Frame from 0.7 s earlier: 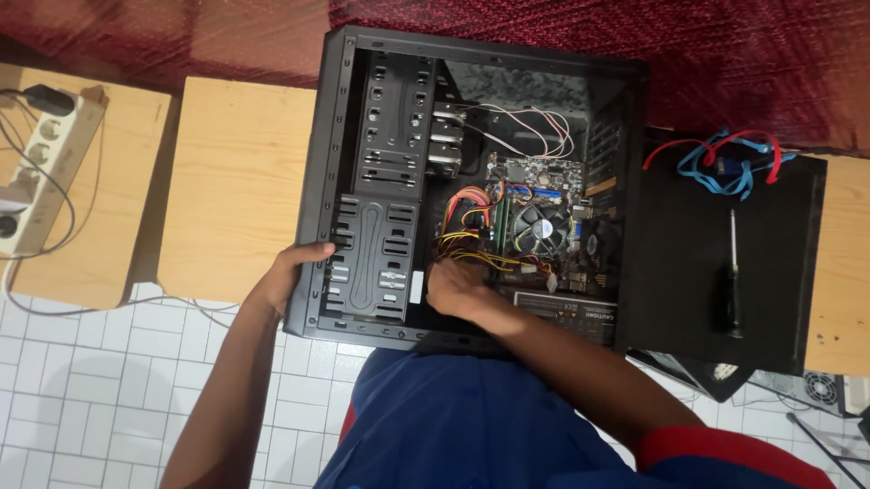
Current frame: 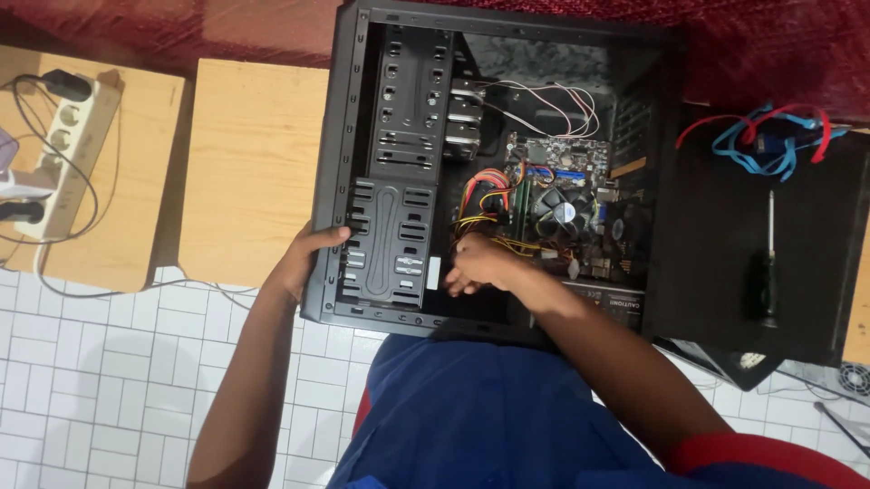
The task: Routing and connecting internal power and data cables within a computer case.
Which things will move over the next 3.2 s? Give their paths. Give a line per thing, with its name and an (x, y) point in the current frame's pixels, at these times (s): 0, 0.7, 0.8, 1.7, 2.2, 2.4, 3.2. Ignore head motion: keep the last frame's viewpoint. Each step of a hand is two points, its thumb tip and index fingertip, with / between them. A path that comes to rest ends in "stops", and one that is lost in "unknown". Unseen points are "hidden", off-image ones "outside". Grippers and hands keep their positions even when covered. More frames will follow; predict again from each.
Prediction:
multicolored power cable bundle: (469, 234) (471, 241) (471, 242) (468, 238) (474, 237) (473, 240) (475, 266)
open black computer case: (489, 177) (489, 177) (489, 177) (489, 177) (489, 177) (489, 177) (478, 196)
left hand: (356, 233)/(354, 210) (355, 240)/(351, 210) (354, 239)/(351, 207) (353, 236)/(350, 211) (353, 240)/(353, 218) (356, 236)/(350, 214) (365, 186)/(321, 153)
right hand: (451, 273)/(455, 265) (456, 270)/(449, 276) (458, 267)/(449, 269) (451, 262)/(445, 263) (444, 259)/(447, 261) (441, 263)/(440, 268) (642, 223)/(643, 250)

